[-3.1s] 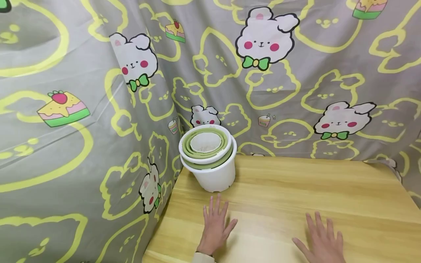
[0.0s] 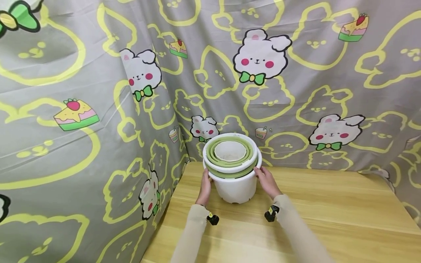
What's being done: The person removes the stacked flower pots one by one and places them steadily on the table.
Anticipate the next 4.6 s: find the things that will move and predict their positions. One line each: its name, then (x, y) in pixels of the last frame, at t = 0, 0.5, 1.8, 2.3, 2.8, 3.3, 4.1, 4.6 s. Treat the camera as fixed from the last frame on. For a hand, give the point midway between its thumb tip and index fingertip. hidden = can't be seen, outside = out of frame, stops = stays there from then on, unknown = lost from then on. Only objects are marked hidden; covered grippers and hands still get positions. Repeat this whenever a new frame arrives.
stack of large white and green flower pots: (234, 178) (247, 177) stops
small cream flower pot: (230, 151) (244, 150) (248, 149) stops
small green flower pot: (230, 163) (241, 161) (236, 163) stops
medium green flower pot: (230, 167) (243, 164) stops
left hand: (207, 168) (220, 166) (218, 158) stops
right hand: (257, 167) (273, 167) (279, 167) (280, 167) (276, 157) (249, 160) (247, 165) (248, 160)

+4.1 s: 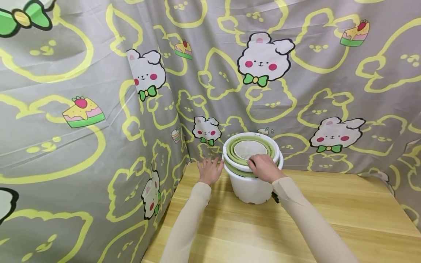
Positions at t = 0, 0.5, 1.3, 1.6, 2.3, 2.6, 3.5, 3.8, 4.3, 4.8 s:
small cream flower pot: (249, 150) (250, 148) (249, 147) (250, 147) (254, 142) (259, 138) (294, 133) (300, 137) (301, 155) (301, 169)
right hand: (250, 165) (251, 161) (255, 157) (256, 156) (261, 149) (266, 145) (298, 140) (303, 145) (305, 160) (305, 174)

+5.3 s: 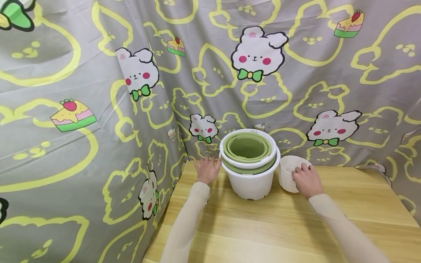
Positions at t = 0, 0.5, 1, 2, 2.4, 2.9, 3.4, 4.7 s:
right hand: (298, 179) (297, 180) (294, 177) (273, 158) (258, 159) (250, 161) (250, 161) (253, 161)

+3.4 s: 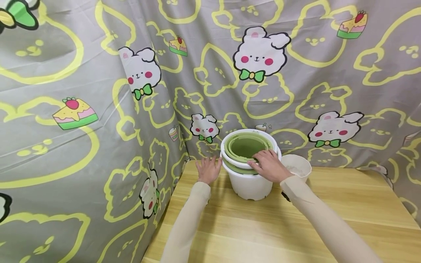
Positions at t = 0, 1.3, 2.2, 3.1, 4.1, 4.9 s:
small green flower pot: (249, 148) (250, 147) (250, 145) (253, 140) (269, 129) (300, 130)
right hand: (251, 161) (255, 161) (257, 156) (265, 147) (282, 133) (312, 138)

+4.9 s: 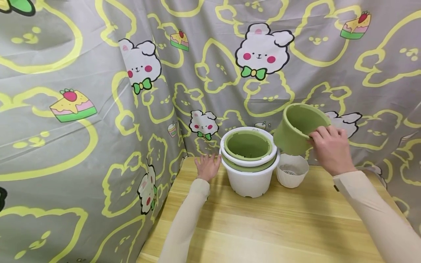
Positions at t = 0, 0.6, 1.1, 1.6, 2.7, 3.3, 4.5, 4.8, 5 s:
small green flower pot: (300, 129) (333, 142) (337, 160) (335, 171) (332, 174) (331, 174) (335, 174) stops
right hand: (313, 137) (340, 152) (345, 169) (341, 178) (334, 183) (332, 184) (279, 163) (262, 161) (254, 162)

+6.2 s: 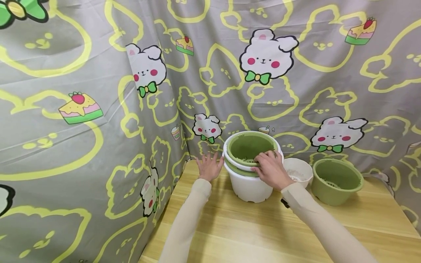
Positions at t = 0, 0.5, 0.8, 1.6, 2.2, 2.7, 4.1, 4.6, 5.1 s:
medium green flower pot: (252, 148) (253, 148) (254, 147) (254, 145) (263, 136) (286, 130) (355, 175) (364, 189) (370, 200)
right hand: (254, 167) (254, 167) (257, 163) (262, 156) (278, 146) (304, 146) (373, 192) (380, 209) (385, 221)

